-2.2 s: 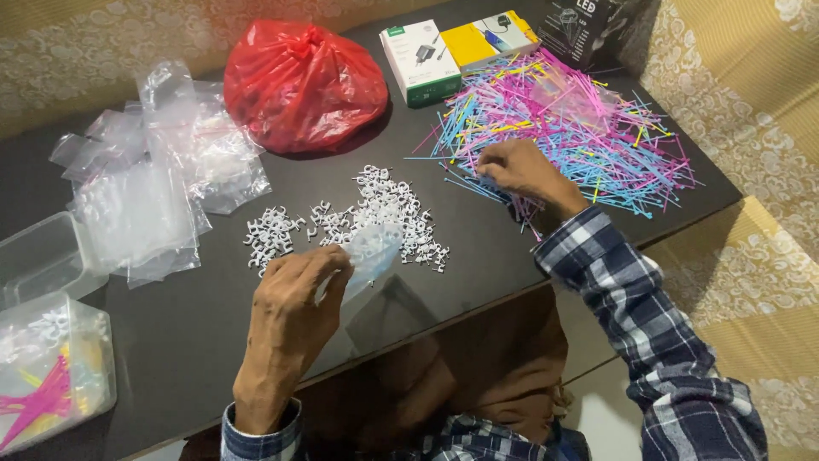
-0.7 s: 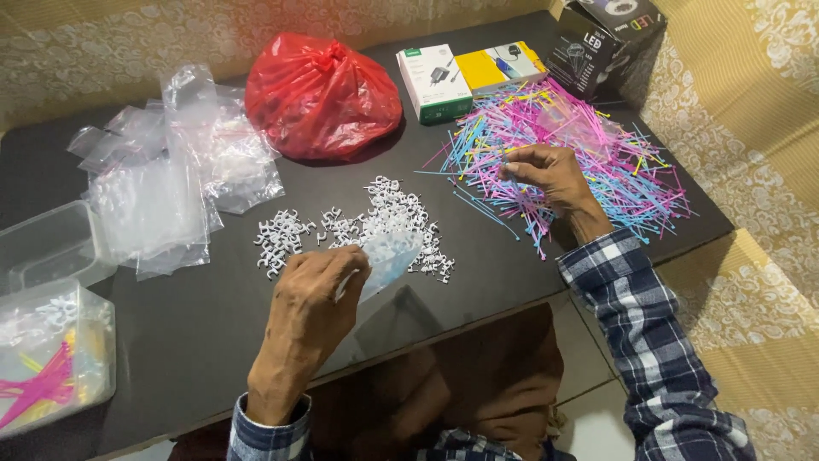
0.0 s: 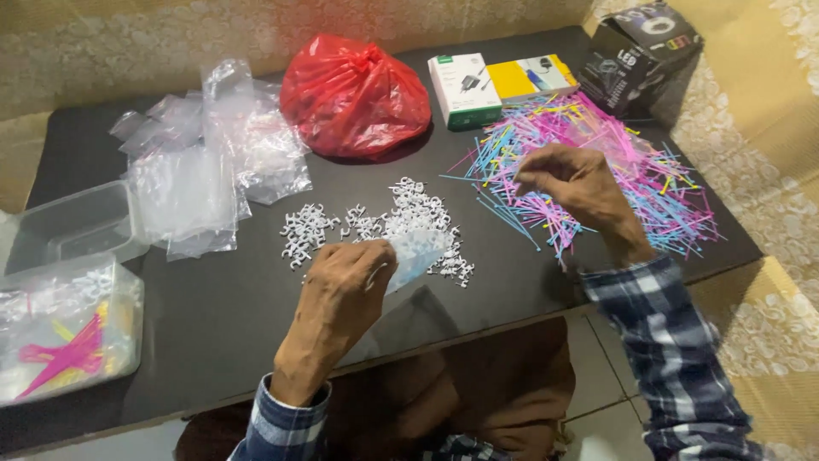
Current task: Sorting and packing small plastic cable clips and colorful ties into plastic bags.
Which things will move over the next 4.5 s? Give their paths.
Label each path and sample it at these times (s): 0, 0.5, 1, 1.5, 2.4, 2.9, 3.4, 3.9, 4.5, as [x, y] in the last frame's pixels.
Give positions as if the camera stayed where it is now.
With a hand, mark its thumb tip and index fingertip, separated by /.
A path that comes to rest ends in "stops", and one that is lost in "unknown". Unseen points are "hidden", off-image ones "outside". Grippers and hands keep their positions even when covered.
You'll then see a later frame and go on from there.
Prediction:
clear zip bag with blue ties: [408, 265] [421, 273] [416, 269] [423, 267] stops
blue cable tie: [521, 187] [413, 240] hidden hidden hidden hidden hidden hidden hidden
blue cable tie: hidden hidden hidden hidden hidden [502, 230] [502, 230] [492, 252] [485, 243]
left hand: [386, 265]/[392, 269] [401, 268]/[407, 273] [393, 267]/[400, 269] [402, 265]/[406, 270] [403, 265]/[407, 269] [401, 267]/[407, 269] [399, 268]/[404, 270] [393, 268]/[398, 270] [401, 266]/[404, 268]
right hand: [519, 180]/[518, 167] [432, 235]/[428, 245] [516, 209]/[515, 206] [514, 213]/[514, 209] [537, 227]/[534, 220] [534, 229]/[526, 224] [524, 229]/[506, 221] [502, 235]/[504, 230] [505, 256]/[501, 241]

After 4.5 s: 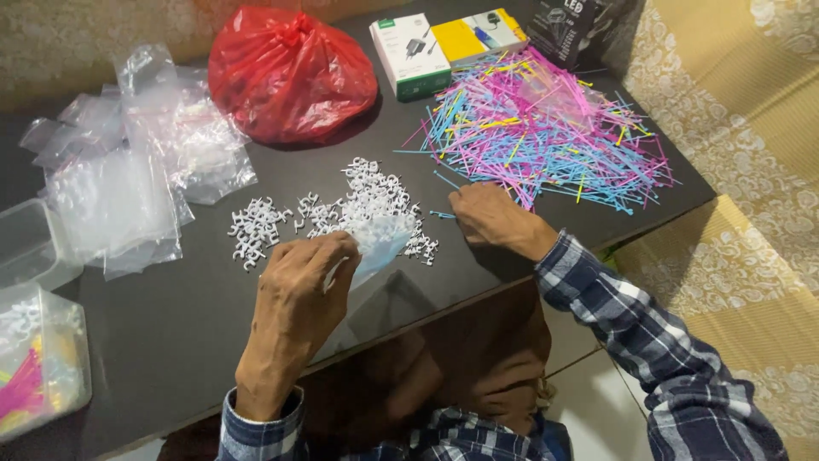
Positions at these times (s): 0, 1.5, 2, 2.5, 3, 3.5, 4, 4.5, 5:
blue cable tie: [444, 215] [437, 203] [453, 204] [401, 223] hidden hidden hidden hidden hidden
blue cable tie: [449, 218] [441, 212] [450, 213] [450, 213] [450, 213] [443, 194] [352, 230] [357, 232] hidden
right hand: [471, 228]/[465, 213] [444, 209]/[447, 201] [447, 183]/[445, 178] [416, 221]/[407, 219] [412, 200]/[405, 188] [438, 196]/[438, 186] [392, 217]/[380, 230] [395, 214]/[385, 230] [432, 165]/[428, 159]

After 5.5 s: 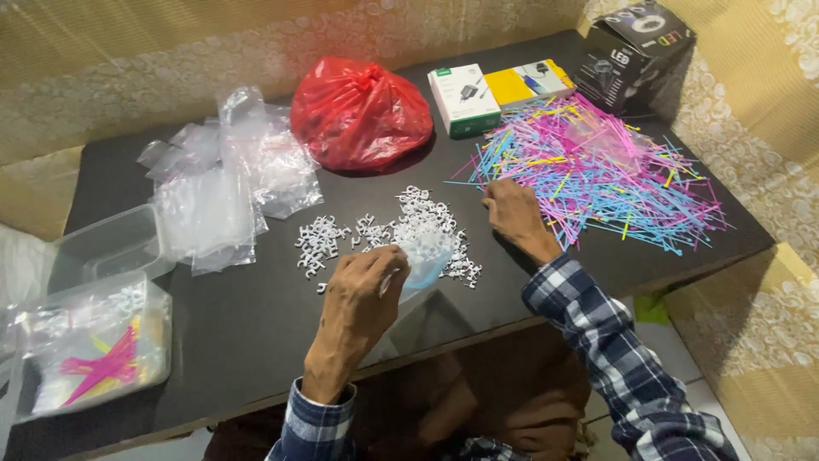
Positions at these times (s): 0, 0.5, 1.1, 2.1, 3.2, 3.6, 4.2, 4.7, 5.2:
clear zip bag with blue ties: [424, 268] [428, 268] [421, 275] [328, 289] [316, 304] [314, 301] [319, 296] stops
blue cable tie: [489, 200] [416, 240] [396, 251] hidden hidden hidden hidden hidden hidden
left hand: [405, 269]/[406, 270] [411, 263]/[412, 269] [408, 266]/[412, 269] [316, 276]/[289, 244] [297, 270]/[298, 261] [296, 270]/[300, 263] [295, 269]/[300, 260] [312, 276]/[303, 264] [306, 275]/[304, 266]
right hand: [483, 199]/[488, 196] [441, 234]/[437, 227] [447, 240]/[436, 243] [342, 276]/[353, 260] [319, 255]/[325, 281] [318, 246]/[315, 265] [336, 246]/[330, 259] [332, 250]/[324, 252] [337, 244]/[323, 247]

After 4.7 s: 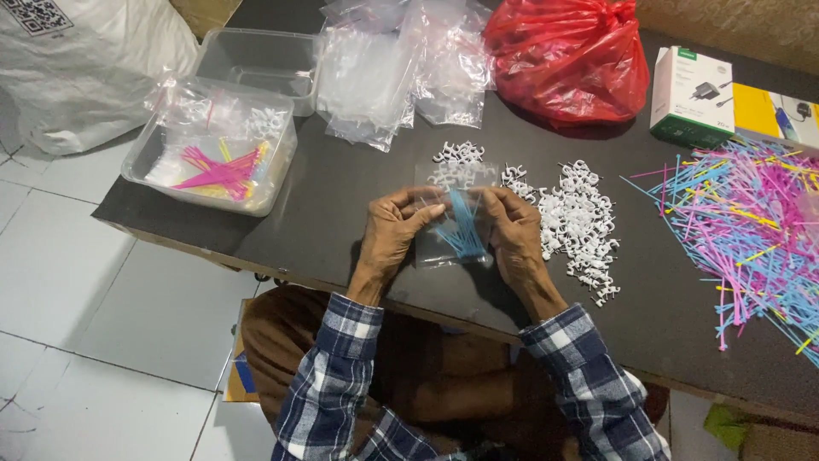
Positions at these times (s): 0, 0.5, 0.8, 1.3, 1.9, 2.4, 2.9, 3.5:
clear zip bag with blue ties: [456, 220] [452, 225] [419, 224] [321, 226] [204, 164] [214, 158] [214, 156] [236, 143]
left hand: [452, 205]/[444, 188] [447, 201]/[445, 191] [419, 193]/[418, 185] [297, 205]/[294, 204] [179, 162]/[171, 164] [185, 165]/[178, 145] [180, 164]/[171, 145] [254, 151]/[224, 118]
right hand: [484, 190]/[471, 187] [495, 187]/[475, 182] [454, 184]/[441, 182] [359, 236]/[359, 199] [234, 176]/[225, 143] [240, 178]/[241, 162] [240, 177]/[238, 154] [373, 113]/[387, 74]

